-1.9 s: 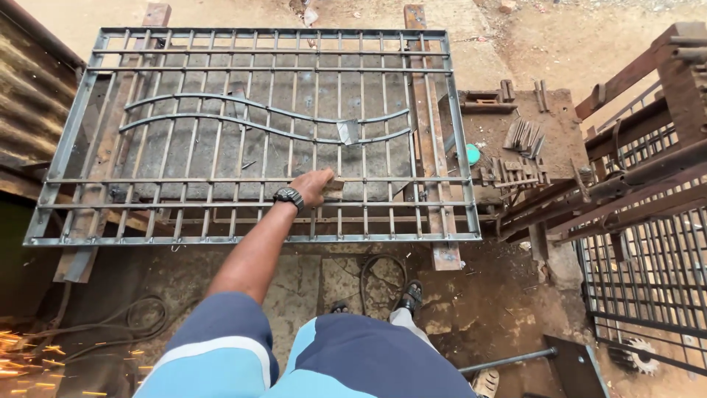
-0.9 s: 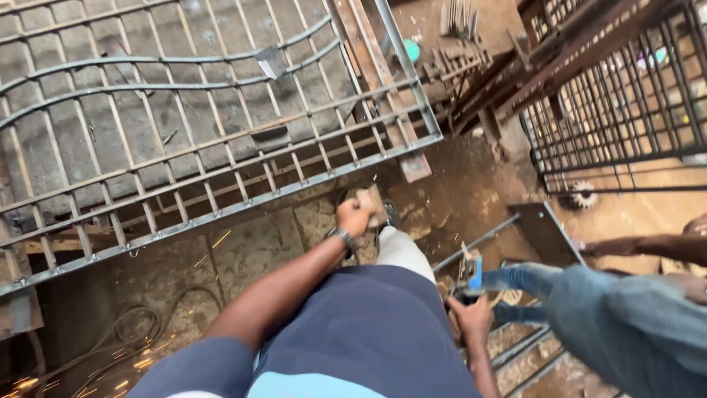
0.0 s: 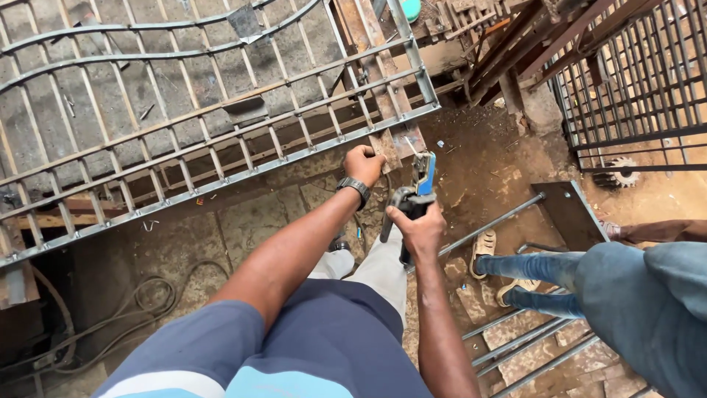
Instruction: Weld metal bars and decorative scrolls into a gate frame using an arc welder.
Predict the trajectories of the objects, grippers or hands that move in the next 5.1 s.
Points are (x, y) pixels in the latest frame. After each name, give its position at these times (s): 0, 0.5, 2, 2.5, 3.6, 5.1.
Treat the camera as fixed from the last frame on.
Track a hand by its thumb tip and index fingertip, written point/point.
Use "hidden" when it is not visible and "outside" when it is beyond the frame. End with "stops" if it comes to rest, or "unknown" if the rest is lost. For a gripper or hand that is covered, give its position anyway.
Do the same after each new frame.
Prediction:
blue and black electrode holder: (416, 199) (403, 182) (410, 181) (426, 199) (560, 265) (378, 187)
dark welding glass: (245, 23) (245, 23) (245, 23) (245, 23) (245, 23) (328, 95)
short welding electrode stub: (412, 146) (395, 134) hidden (431, 150) (604, 219) (391, 136)
left hand: (382, 157)/(376, 157) (382, 156)/(376, 156) (381, 158)/(376, 157) (381, 151)/(376, 151) (268, 125)/(266, 123) (309, 79)/(313, 72)
right hand: (390, 208)/(413, 198) (378, 191)/(399, 182) (381, 192)/(406, 183) (398, 204)/(420, 199) (488, 284)/(497, 275) (353, 185)/(375, 183)

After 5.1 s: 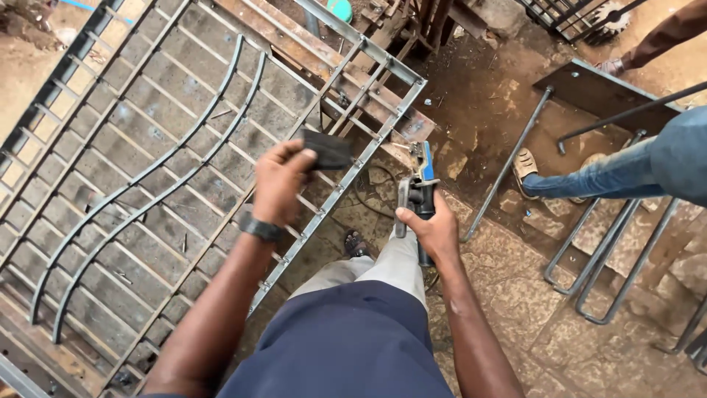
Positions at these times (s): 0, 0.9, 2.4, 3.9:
dark welding glass: (327, 149) (393, 176) (381, 137) (415, 167)
left hand: (306, 151)/(305, 143) (388, 176)/(388, 164) (364, 149)/(360, 141) (393, 174)/(393, 163)
right hand: (400, 210)/(414, 193) (406, 206)/(419, 181) (415, 203)/(421, 183) (415, 200)/(417, 186)

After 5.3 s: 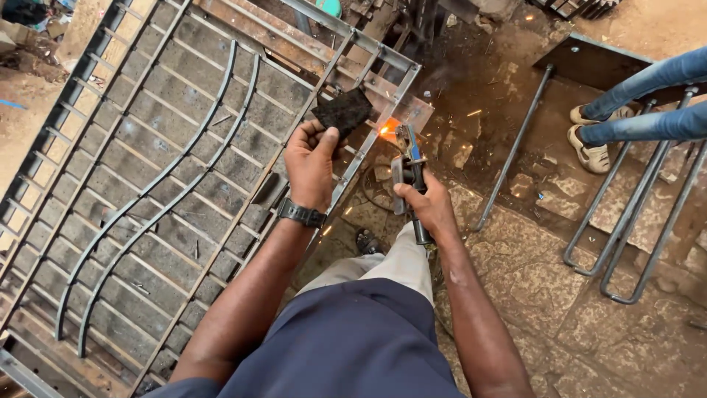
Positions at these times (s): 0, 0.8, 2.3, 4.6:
blue and black electrode holder: (412, 177) (415, 199) (560, 248) hidden
dark welding glass: (344, 113) (395, 153) (224, 203) outside
left hand: (332, 130)/(328, 125) (373, 160)/(374, 148) (213, 215)/(210, 210) outside
right hand: (400, 188)/(404, 173) (399, 187)/(408, 168) (561, 241)/(567, 227) unknown

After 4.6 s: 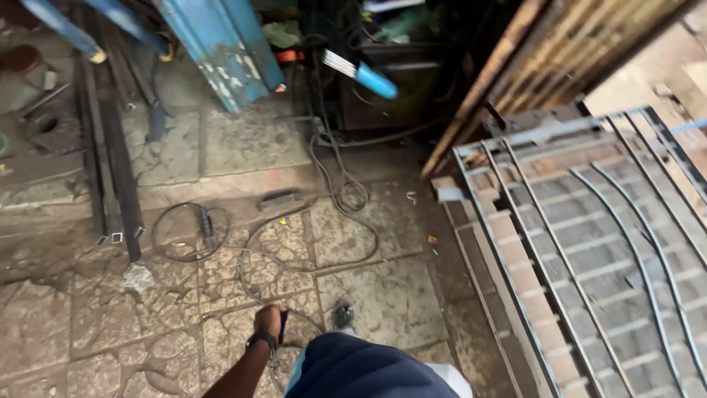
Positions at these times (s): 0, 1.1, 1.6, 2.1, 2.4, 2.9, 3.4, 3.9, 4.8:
blue and black electrode holder: hidden hidden hidden hidden hidden (416, 209) (420, 230) (424, 239) (429, 259)
dark welding glass: (281, 325) hidden hidden (238, 173) (330, 240) (293, 172) hidden hidden (328, 161)
long welding electrode: hidden hidden (355, 141) (283, 185) (323, 191) (340, 183) (331, 189) (333, 188) (365, 186)
left hand: (277, 302)/(281, 309) (335, 140)/(334, 134) (340, 142)/(342, 142) (214, 154)/(226, 155) (325, 203)/(332, 210) (333, 176)/(327, 181) (345, 187)/(343, 185) (346, 184)/(341, 188) (352, 187)/(340, 179)

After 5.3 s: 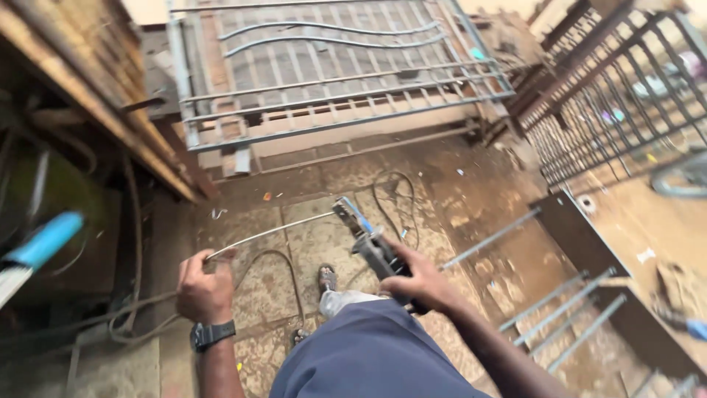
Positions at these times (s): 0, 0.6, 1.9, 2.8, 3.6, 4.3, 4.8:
blue and black electrode holder: (378, 252) (643, 206) (555, 210) (571, 195) (574, 192) (573, 193) (564, 194)
dark welding glass: (219, 260) (224, 276) (536, 120) stops
long welding electrode: (271, 232) (628, 103) (533, 148) (545, 139) (552, 140) (549, 139) (544, 142)
left hand: (226, 248)/(210, 259) (215, 279)/(219, 270) (520, 124)/(518, 118) (520, 124)/(517, 119) (523, 127)/(520, 122) stops
right hand: (384, 291)/(383, 237) (622, 208)/(632, 200) (551, 203)/(548, 206) (553, 200)/(562, 193) (549, 200)/(568, 189) (552, 200)/(566, 192) (542, 202)/(557, 197)

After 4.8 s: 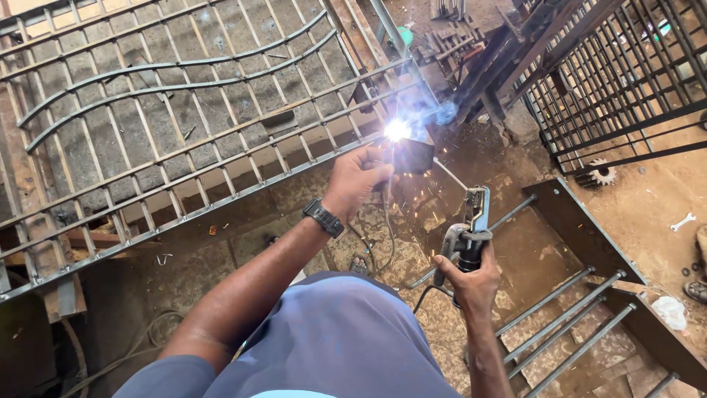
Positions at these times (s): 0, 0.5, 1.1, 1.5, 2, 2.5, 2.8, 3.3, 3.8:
blue and black electrode holder: (470, 238) (459, 247) (447, 250) (443, 250) (441, 249) (441, 247) (447, 244) (443, 246) (440, 244)
dark welding glass: (409, 156) (410, 156) (408, 156) (408, 156) (408, 155) (405, 153) (345, 115) (388, 129) (406, 150)
long welding electrode: (442, 167) (436, 179) (425, 185) (421, 184) (419, 185) (417, 183) (416, 153) (415, 170) (417, 180)
left hand: (390, 170)/(389, 163) (390, 170)/(390, 162) (387, 169)/(387, 158) (387, 168)/(388, 156) (389, 168)/(389, 156) (387, 166)/(386, 153) (345, 135)/(342, 130) (368, 144)/(366, 135) (385, 161)/(385, 150)
right hand: (436, 258)/(468, 237) (422, 268)/(454, 238) (415, 275)/(464, 241) (414, 276)/(460, 239) (412, 278)/(460, 240) (413, 275)/(458, 238) (417, 270)/(465, 237) (414, 275)/(460, 238) (411, 273)/(457, 236)

